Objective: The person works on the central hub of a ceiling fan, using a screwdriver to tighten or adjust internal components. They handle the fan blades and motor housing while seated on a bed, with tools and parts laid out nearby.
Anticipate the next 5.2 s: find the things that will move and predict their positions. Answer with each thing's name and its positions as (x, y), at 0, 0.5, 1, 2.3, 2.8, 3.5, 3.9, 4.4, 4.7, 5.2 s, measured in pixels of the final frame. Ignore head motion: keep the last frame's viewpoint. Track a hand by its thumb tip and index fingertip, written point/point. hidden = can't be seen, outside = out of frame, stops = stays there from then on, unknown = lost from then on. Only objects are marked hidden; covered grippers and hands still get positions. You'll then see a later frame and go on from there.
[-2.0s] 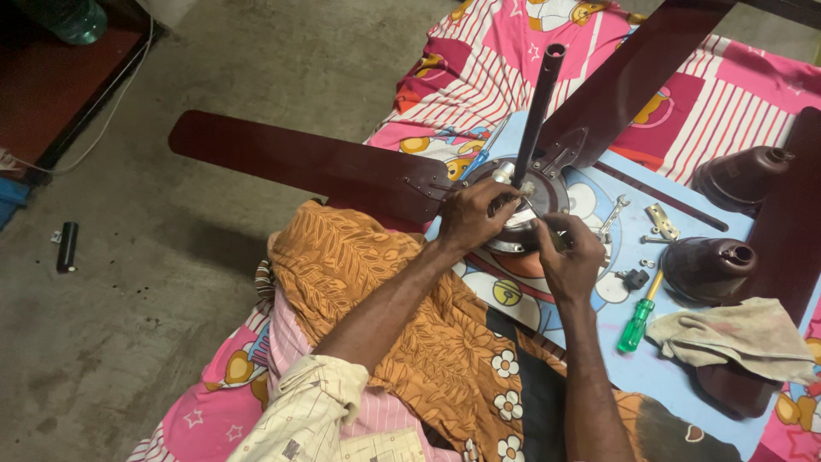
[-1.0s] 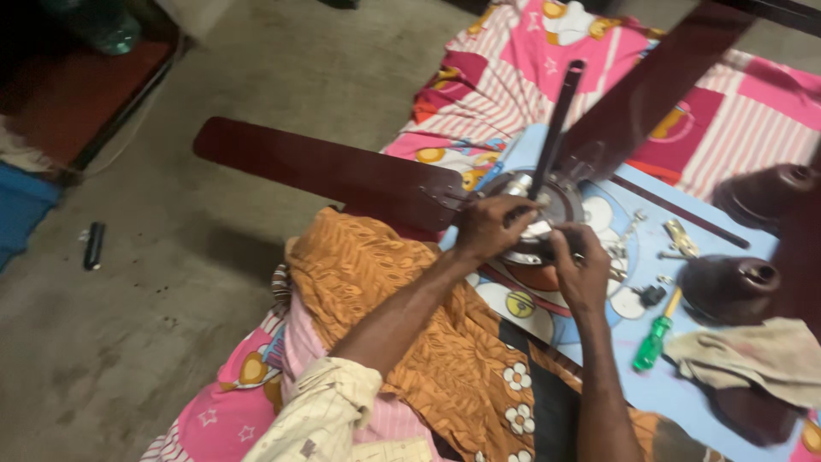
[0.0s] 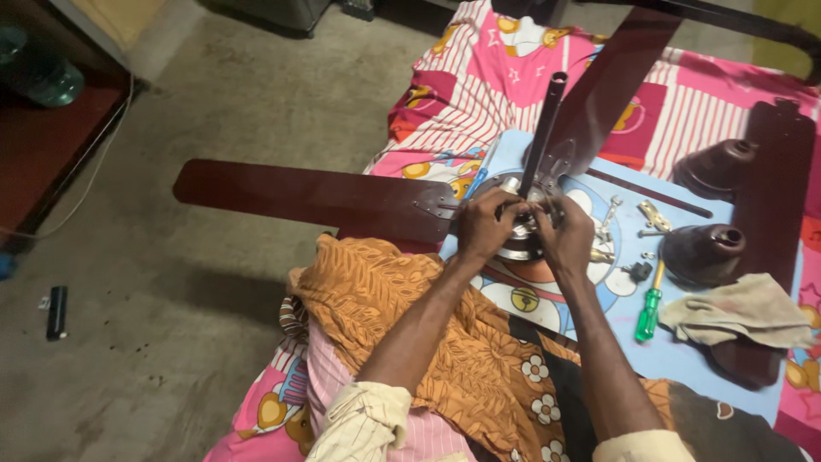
small slim screwdriver: (540, 209) (539, 211) (550, 231) (547, 230) (545, 229) (550, 219) stops
right hand: (534, 208)/(542, 204) (535, 214)/(541, 212) (546, 239)/(545, 222) (549, 236)/(546, 226) (554, 236)/(549, 226) (549, 231)/(548, 214) (553, 214)/(548, 228) (548, 221)/(554, 213) (555, 204)/(561, 224) (544, 219)/(556, 215)

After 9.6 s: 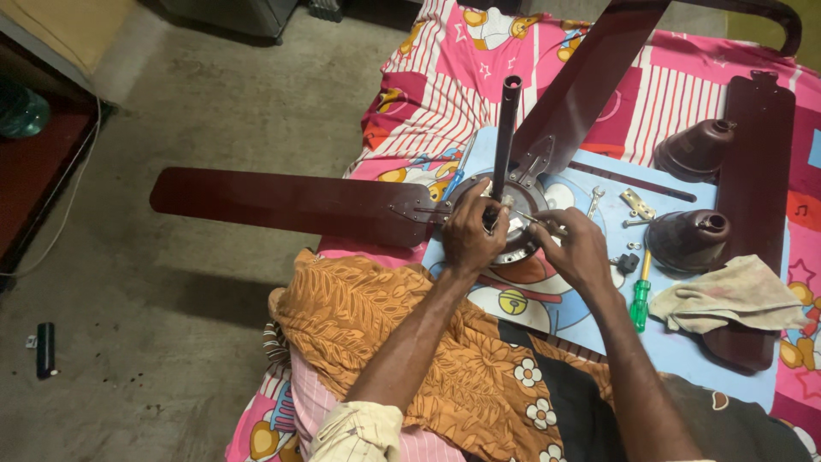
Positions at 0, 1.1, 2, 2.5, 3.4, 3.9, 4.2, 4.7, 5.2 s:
left hand: (504, 212)/(495, 209) (515, 216)/(494, 202) (515, 222)/(489, 188) (492, 220)/(487, 188) (510, 228)/(488, 190) (496, 223)/(489, 189) (479, 219)/(489, 187) (486, 205)/(488, 185) (487, 200)/(486, 182)
right hand: (532, 228)/(537, 216) (541, 234)/(544, 221) (541, 224)/(542, 213) (540, 222)/(543, 212) (544, 219)/(547, 213) (546, 219)/(549, 210) (546, 214)/(547, 204) stops

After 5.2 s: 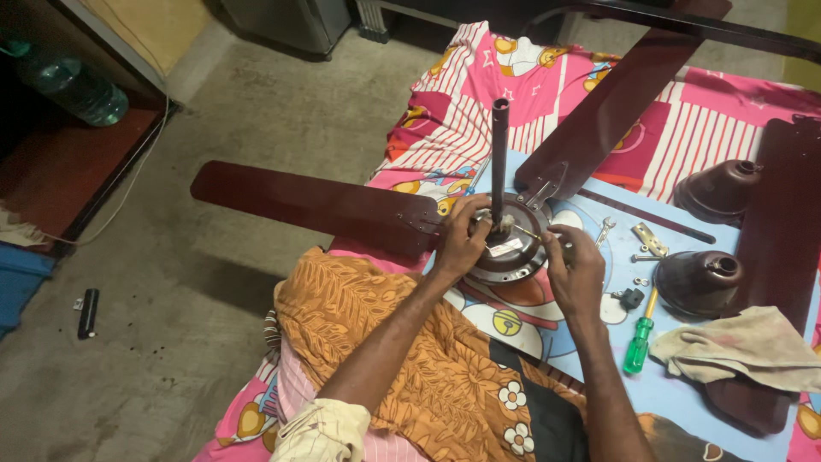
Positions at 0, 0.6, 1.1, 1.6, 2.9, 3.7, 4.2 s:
small slim screwdriver: (543, 240) (566, 229) (558, 229) (556, 237) (553, 255) (553, 260) (555, 262)
left hand: (490, 218)/(490, 201) (520, 231)/(492, 207) (510, 235)/(501, 209) (512, 239)/(498, 210) (521, 79)/(503, 131) (485, 81)/(505, 95) (490, 122)/(520, 116)
right hand: (545, 235)/(551, 227) (561, 236)/(573, 226) (560, 236)/(568, 227) (556, 243)/(563, 235) (550, 263)/(557, 256) (549, 271)/(552, 264) (550, 269)/(552, 261)

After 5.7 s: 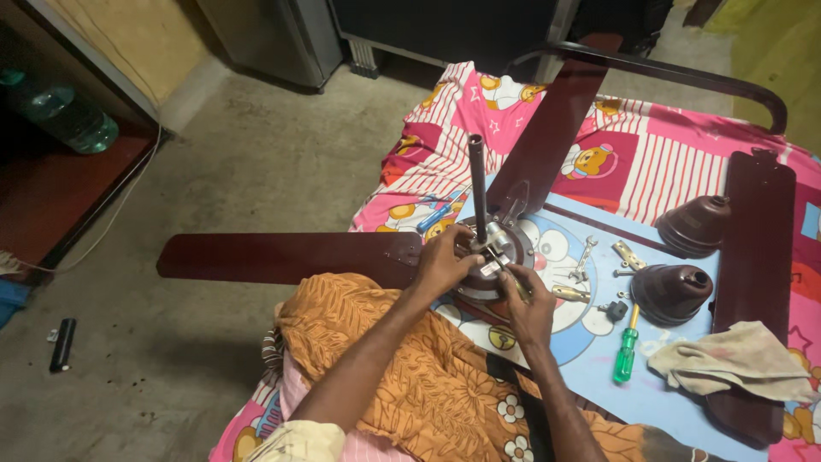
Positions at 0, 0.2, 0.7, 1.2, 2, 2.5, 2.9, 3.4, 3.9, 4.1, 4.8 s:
small slim screwdriver: (507, 271) (506, 269) (508, 269) (496, 263) (501, 258) (500, 257) (499, 258) (498, 260) (494, 258) (492, 257) (487, 259)
left hand: (479, 259)/(468, 236) (480, 255)/(469, 236) (479, 253)/(468, 241) (481, 257)/(472, 242) (490, 255)/(465, 240) (489, 254)/(465, 239) (488, 254)/(464, 240) (482, 251)/(466, 239) (475, 240)/(470, 240) (474, 241)/(466, 240) (468, 245)/(468, 242)
right hand: (504, 277)/(507, 267) (504, 277)/(508, 265) (503, 276)/(507, 264) (493, 267)/(499, 263) (508, 264)/(505, 266) (504, 262)/(501, 267) (504, 262)/(503, 271) (503, 258)/(500, 264) (490, 270)/(500, 268) (495, 261)/(497, 263) (485, 262)/(490, 262)

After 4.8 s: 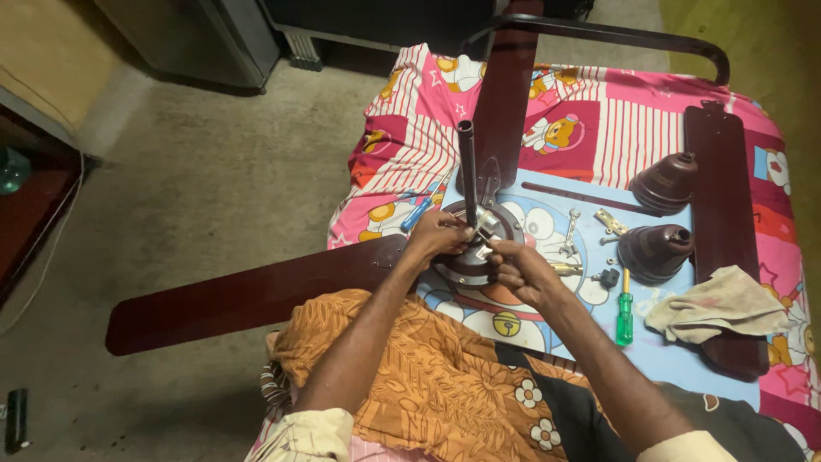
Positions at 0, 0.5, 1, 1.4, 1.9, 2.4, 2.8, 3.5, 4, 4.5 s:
small slim screwdriver: (490, 243) (493, 242) (490, 239) (494, 249) (491, 241) (488, 236) (487, 236) (491, 240) (507, 256) (522, 256)
left hand: (469, 231)/(468, 228) (470, 234)/(468, 226) (469, 234)/(469, 228) (469, 235)/(469, 228) (466, 232)/(465, 224) (468, 230)/(467, 231) (468, 226)/(465, 229) (469, 227)/(467, 228) (490, 240)/(470, 222) (502, 237)/(484, 225)
right hand: (489, 246)/(493, 245) (493, 246)/(493, 244) (493, 249)/(490, 247) (485, 250)/(494, 241) (484, 246)/(501, 252) (489, 234)/(499, 251) (482, 239)/(490, 239) (485, 241)/(483, 245) (496, 261)/(500, 243) (517, 263)/(517, 249)

